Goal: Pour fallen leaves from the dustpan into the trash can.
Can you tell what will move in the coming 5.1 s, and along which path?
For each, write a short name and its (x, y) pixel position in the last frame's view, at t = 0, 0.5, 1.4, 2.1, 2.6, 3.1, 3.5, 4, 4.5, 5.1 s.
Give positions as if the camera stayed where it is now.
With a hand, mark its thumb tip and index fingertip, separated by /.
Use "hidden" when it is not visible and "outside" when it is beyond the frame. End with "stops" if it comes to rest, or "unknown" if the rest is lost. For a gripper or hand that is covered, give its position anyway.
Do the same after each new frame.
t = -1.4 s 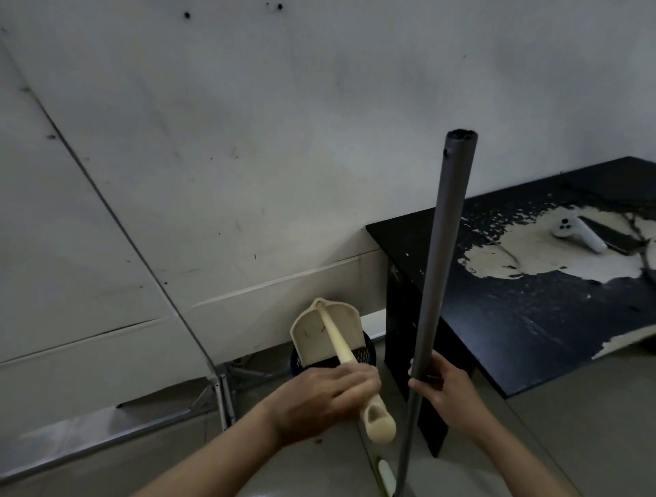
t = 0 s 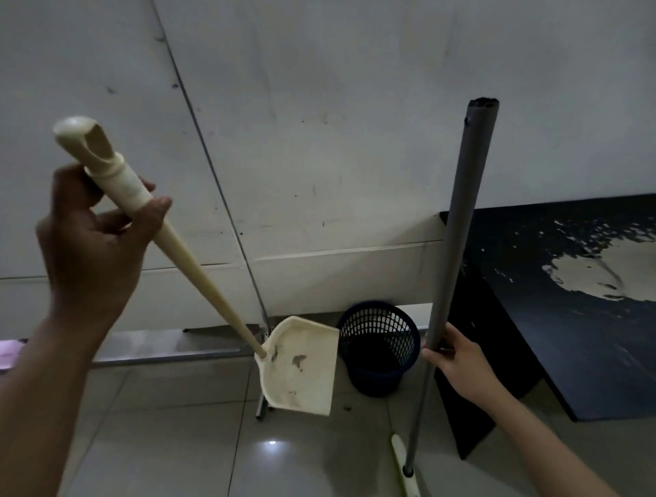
cream long-handled dustpan: (289, 364) (254, 398) (257, 332) (254, 323) (266, 295) (266, 284) (268, 279) stops
broom with gray handle and green bristles: (443, 297) (400, 285) (313, 244) (289, 212) (291, 193) (292, 186) (296, 185) (299, 181) (285, 175) (281, 179)
left hand: (154, 194)/(118, 174) (217, 282)/(204, 267) (262, 286)/(257, 277) (258, 263)/(253, 256) (266, 247)/(265, 235) (277, 230)/(275, 221) (279, 225)/(277, 218) (285, 221)/(282, 215) (263, 236)/(262, 223) (249, 153)/(247, 144)
right hand: (422, 353)/(422, 335) (385, 330)/(387, 312) (297, 281)/(295, 266) (274, 239)/(276, 224) (277, 214)/(281, 199) (276, 202)/(284, 192) (279, 200)/(289, 191) (280, 197)/(290, 188) (268, 191)/(280, 181) (265, 201)/(278, 197)

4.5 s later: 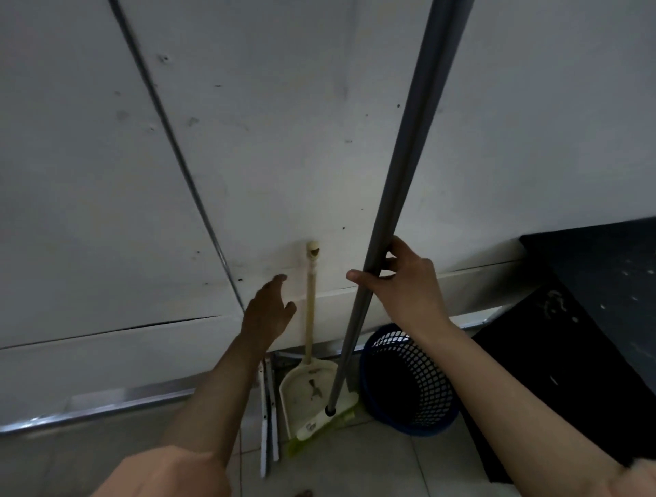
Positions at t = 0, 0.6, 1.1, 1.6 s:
broom with gray handle and green bristles: (383, 234) (340, 214) (342, 217) (343, 226)
left hand: (294, 301)/(285, 273) (309, 187)/(292, 157) (353, 154)/(338, 125) (353, 183)/(329, 146)
right hand: (346, 267)/(369, 245) (313, 261)/(331, 247) (320, 252)/(334, 248) (325, 267)/(341, 238)

